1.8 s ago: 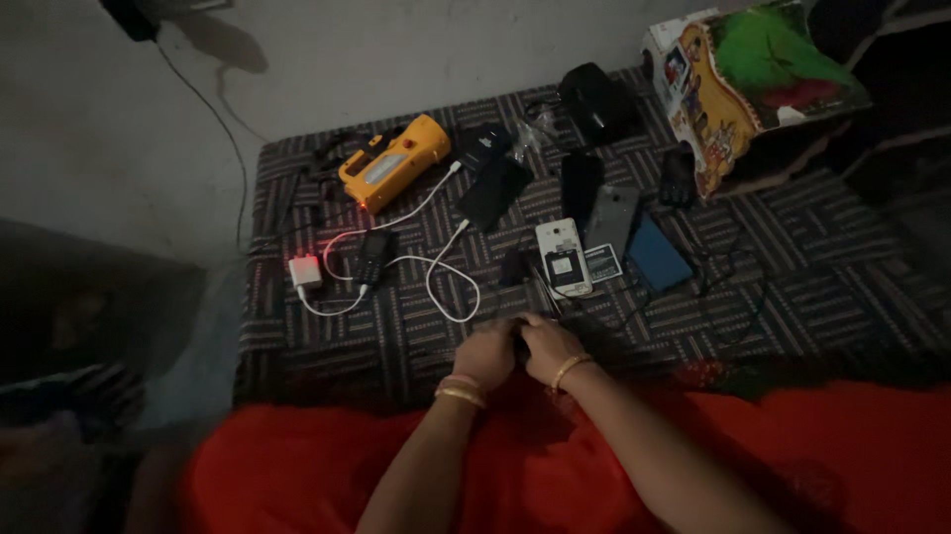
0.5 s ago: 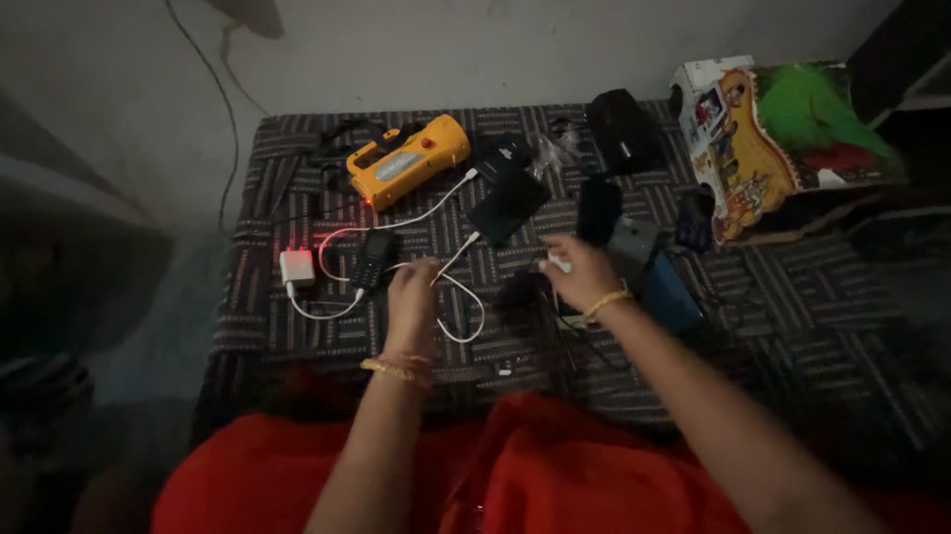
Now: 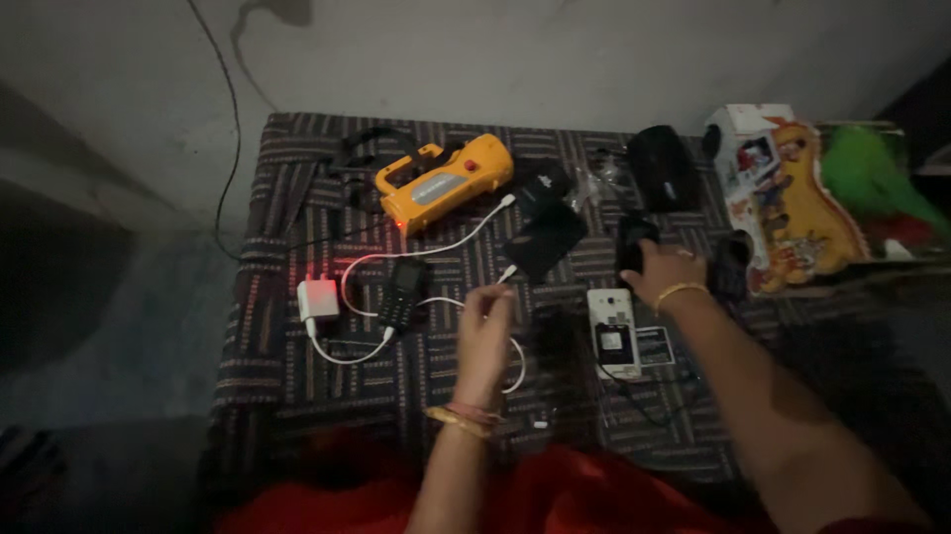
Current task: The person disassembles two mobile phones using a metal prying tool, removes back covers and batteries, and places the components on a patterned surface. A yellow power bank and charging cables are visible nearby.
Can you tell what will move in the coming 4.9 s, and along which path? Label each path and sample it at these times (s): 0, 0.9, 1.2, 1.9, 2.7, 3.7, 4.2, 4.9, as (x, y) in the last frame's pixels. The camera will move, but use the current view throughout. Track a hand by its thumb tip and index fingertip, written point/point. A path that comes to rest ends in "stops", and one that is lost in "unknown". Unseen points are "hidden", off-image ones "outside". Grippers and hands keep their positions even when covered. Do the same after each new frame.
black smartphone: (636, 245) (633, 242) (631, 354) (601, 381) (598, 402) (614, 402) (600, 417) (603, 416)
left hand: (509, 293)/(511, 288) (551, 318)/(559, 319) (570, 325)/(593, 330) (589, 338)/(611, 352) (572, 376)/(592, 377) (610, 352)/(628, 370) (619, 365)/(618, 393) (612, 353)/(626, 378)
right hand: (624, 274)/(646, 241) (649, 239)/(653, 231) (674, 353)/(663, 339) (659, 392)/(654, 372) (668, 372)/(660, 386) (670, 370)/(659, 399) (655, 390)/(657, 406) (660, 382)/(650, 386)

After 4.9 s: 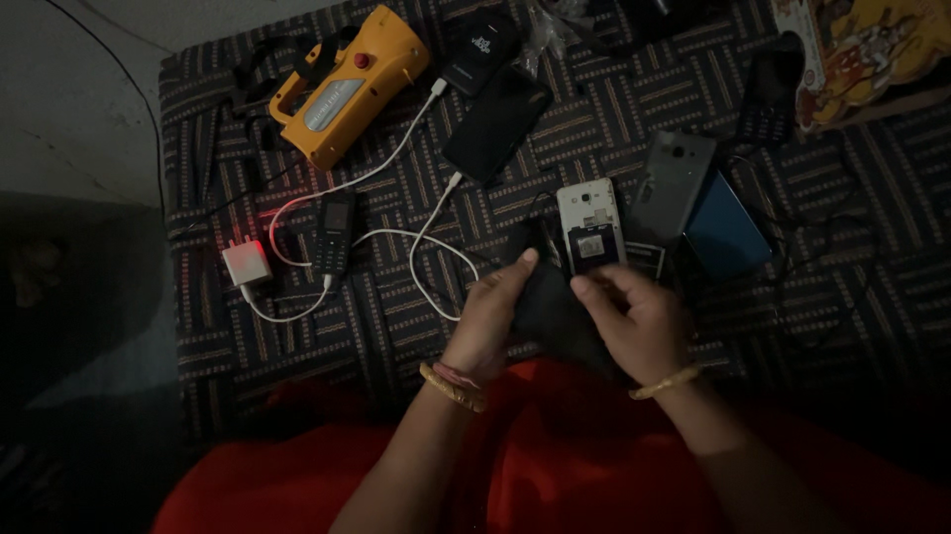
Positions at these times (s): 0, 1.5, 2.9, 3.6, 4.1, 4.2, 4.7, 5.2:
black smartphone: (562, 316) (598, 302) (568, 322) (516, 300) (504, 284) (510, 283) (522, 291) (532, 283)
black phone case: hidden (598, 305) (571, 324) (575, 324) (754, 236) (769, 230) (755, 232) (755, 232)
left hand: (527, 255)/(552, 281) (567, 275)/(568, 277) (542, 270)/(568, 281) (474, 266)/(530, 260) (443, 263)/(489, 242) (442, 263)/(489, 242) (457, 264)/(509, 244) (460, 256)/(511, 242)
right hand: (583, 283)/(585, 285) (625, 268)/(593, 270) (604, 272)/(573, 257) (579, 296)/(578, 264) (821, 255)/(791, 221) (840, 255)/(797, 220) (592, 279)/(586, 260) (573, 298)/(572, 276)

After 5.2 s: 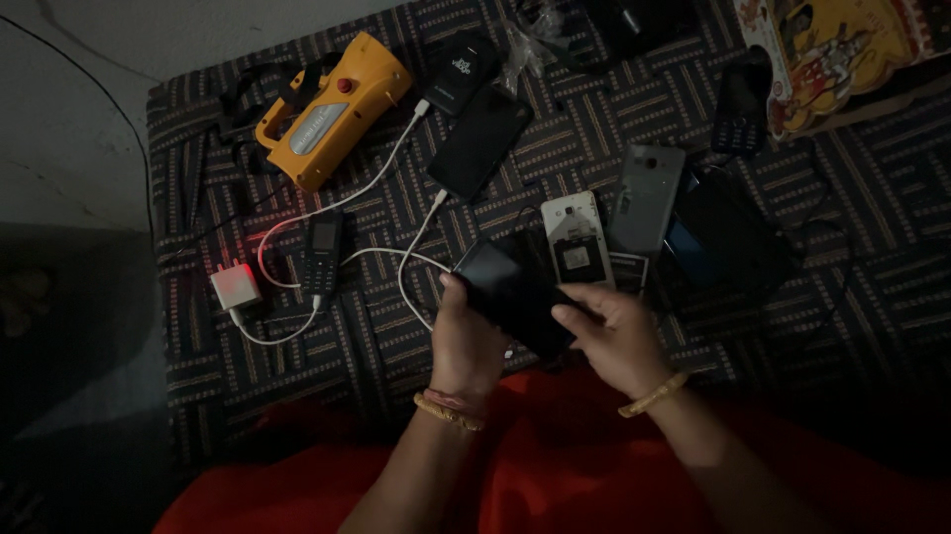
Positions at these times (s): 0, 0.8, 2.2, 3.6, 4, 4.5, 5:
black smartphone: (516, 297) (507, 303) (476, 288) (466, 297) (462, 298) (465, 301) (498, 316)
long metal tweezers: hidden hidden hidden (604, 329) (606, 363) (611, 359) (612, 359)
left hand: (443, 273)/(494, 257) (461, 269)/(485, 266) (423, 245)/(503, 259) (419, 260)/(470, 273) (413, 261)/(464, 277) (423, 264)/(467, 286) (461, 269)/(518, 268)
right hand: (556, 310)/(555, 288) (544, 323)/(545, 300) (606, 275)/(613, 247) (544, 337)/(544, 323) (536, 360)/(541, 343) (541, 353)/(548, 340) (540, 351)/(545, 333)

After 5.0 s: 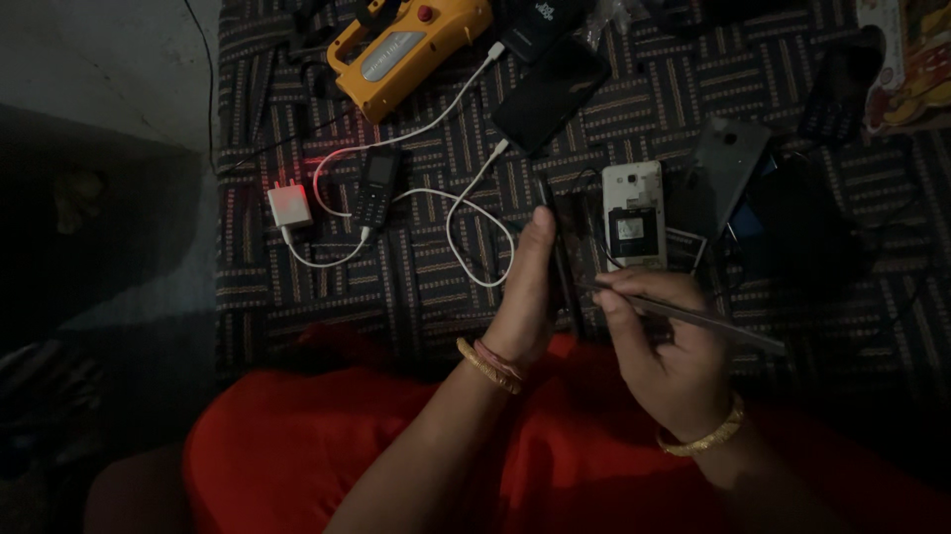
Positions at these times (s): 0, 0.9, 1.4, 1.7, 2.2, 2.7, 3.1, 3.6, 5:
black smartphone: (562, 261) (593, 289) (593, 280) (608, 289) (618, 290) (519, 236) (600, 287) (605, 293) (548, 252)
long metal tweezers: (687, 316) (730, 283) (747, 277) (794, 256) (809, 245) (806, 240) (801, 229) (775, 236) (606, 276)
thin phone panel, black with gray inner face: hidden hidden hidden hidden hidden (519, 233) (603, 287) (611, 294) (555, 252)
left hand: (535, 204)/(588, 216) (591, 236)/(625, 248) (622, 299)/(620, 251) (628, 329)/(637, 259) (631, 339)/(647, 271) (535, 242)/(551, 204) (593, 292)/(665, 257) (600, 290)/(646, 264) (487, 209)/(566, 205)
right hand: (607, 298)/(617, 280) (656, 265)/(663, 246) (678, 263)/(681, 243) (739, 244)/(723, 230) (743, 236)/(725, 238) (739, 237)/(721, 247) (765, 219)/(735, 223) (766, 216)/(734, 226) (564, 324)/(583, 255)

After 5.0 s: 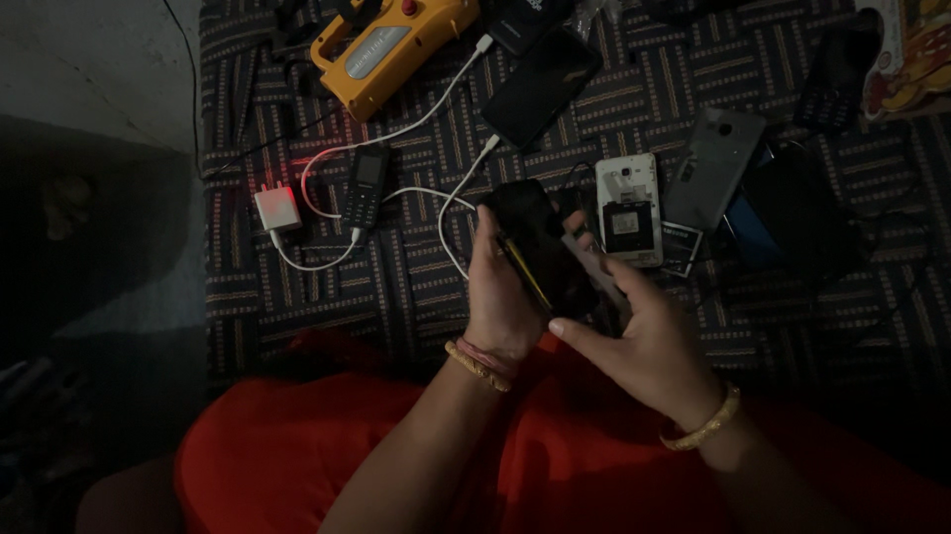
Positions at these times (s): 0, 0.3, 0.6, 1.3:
black smartphone: (538, 252) (531, 252) (525, 253) (517, 250)
long metal tweezers: (597, 276) (613, 268) (624, 266) (649, 245)
thin phone panel, black with gray inner face: (545, 252) (542, 249) (554, 251) (573, 216)
left hand: (474, 210)/(556, 203) (469, 210)/(553, 199) (464, 210)/(553, 203) (453, 207)/(526, 200)
right hand: (555, 326)/(574, 255) (566, 317)/(578, 264) (583, 305)/(579, 269) (629, 257)/(615, 258)

